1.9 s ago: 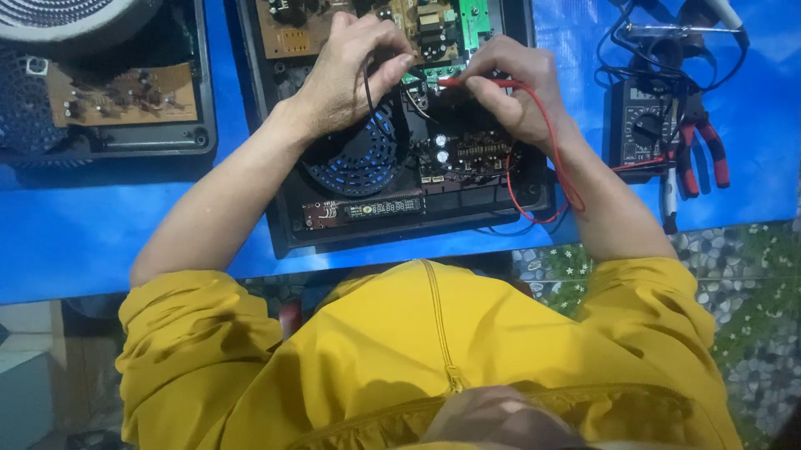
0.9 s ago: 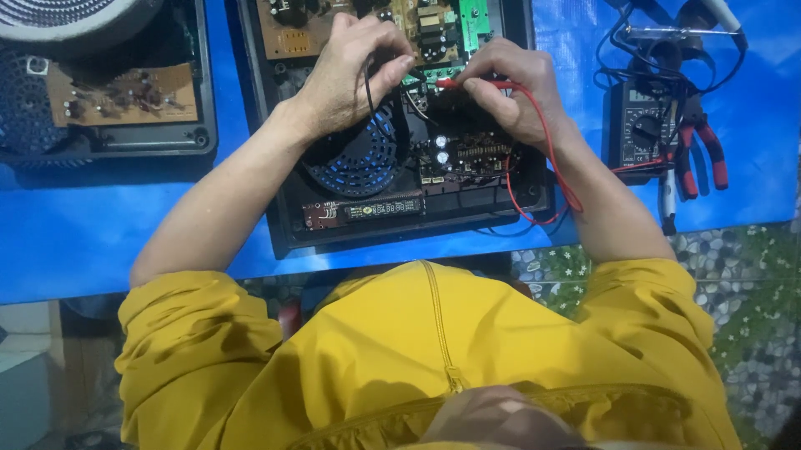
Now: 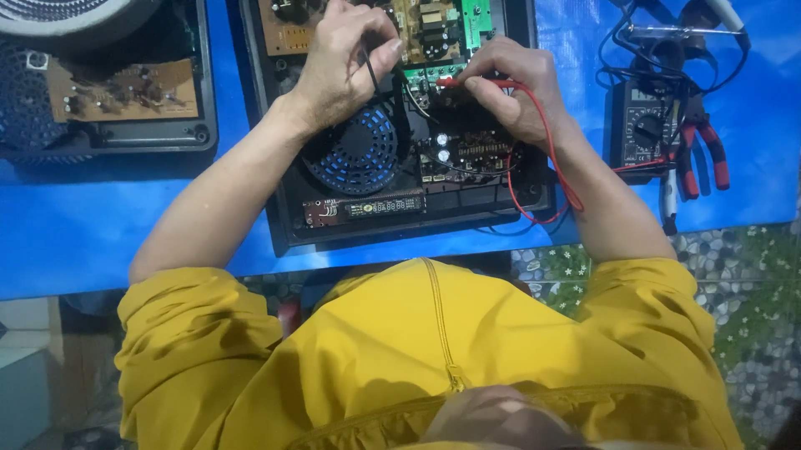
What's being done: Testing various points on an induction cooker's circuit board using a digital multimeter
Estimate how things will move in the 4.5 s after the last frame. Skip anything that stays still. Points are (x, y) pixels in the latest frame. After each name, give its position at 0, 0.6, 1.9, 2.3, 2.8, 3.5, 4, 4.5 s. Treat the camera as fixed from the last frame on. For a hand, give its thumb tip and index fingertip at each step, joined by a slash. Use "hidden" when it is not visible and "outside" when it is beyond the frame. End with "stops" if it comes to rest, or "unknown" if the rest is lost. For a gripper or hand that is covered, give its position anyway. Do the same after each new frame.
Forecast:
black multimeter probe: (373, 41) (377, 46) (386, 54) stops
left hand: (397, 46)/(388, 55) (399, 51)/(394, 58) (410, 58)/(407, 58) stops

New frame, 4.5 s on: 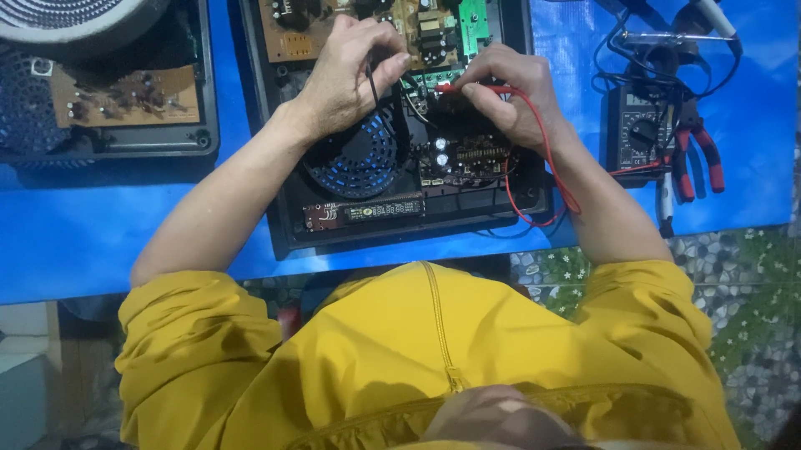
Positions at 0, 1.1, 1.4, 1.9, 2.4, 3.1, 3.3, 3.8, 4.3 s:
left hand: (406, 61)/(401, 64) (408, 64)/(409, 64) (408, 66)/(409, 64) (408, 65)/(407, 65) (409, 63)/(409, 64) (405, 52)/(402, 54) (403, 49)/(400, 52) stops

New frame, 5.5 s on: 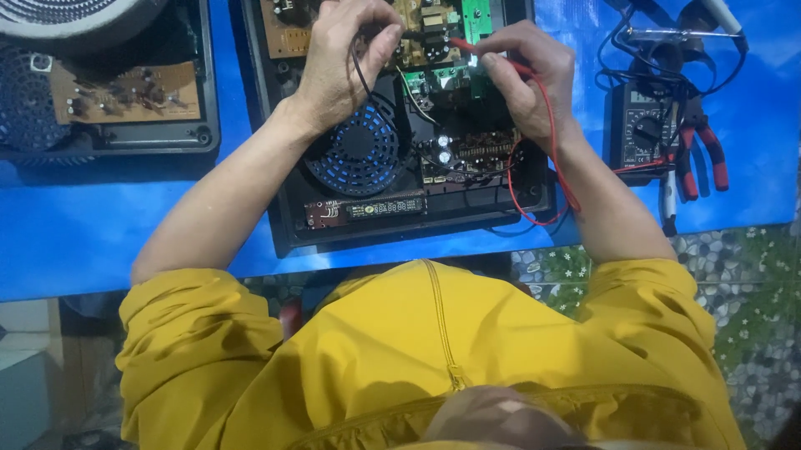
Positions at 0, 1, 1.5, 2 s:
left hand: (395, 31)/(395, 31) (406, 45)/(401, 48) (400, 40)/(400, 38) (402, 43)/(402, 41)
right hand: (485, 55)/(477, 52) (486, 50)/(477, 44) (478, 56)/(471, 44) (491, 43)/(480, 34)

